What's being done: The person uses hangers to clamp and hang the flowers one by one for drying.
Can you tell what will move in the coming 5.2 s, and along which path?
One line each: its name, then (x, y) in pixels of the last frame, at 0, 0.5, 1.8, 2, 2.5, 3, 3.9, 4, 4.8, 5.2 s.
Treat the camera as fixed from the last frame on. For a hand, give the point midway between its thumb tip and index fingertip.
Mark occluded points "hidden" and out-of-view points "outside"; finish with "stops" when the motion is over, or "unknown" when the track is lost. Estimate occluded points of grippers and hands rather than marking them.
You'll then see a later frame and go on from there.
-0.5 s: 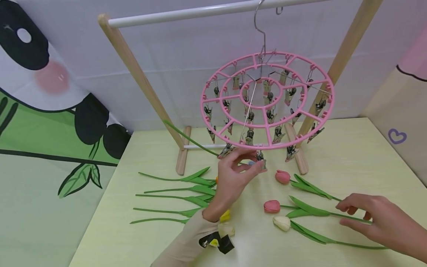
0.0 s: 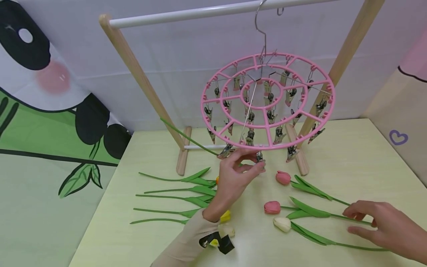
cream white tulip: (327, 241) (327, 241) (327, 241) (327, 241) (326, 240) (327, 238) (332, 225) (332, 223) (339, 208) (340, 202)
right hand: (337, 223) (342, 230) (355, 246) (356, 247) (358, 247) (359, 242) (364, 228) (364, 225) (362, 208) (359, 200)

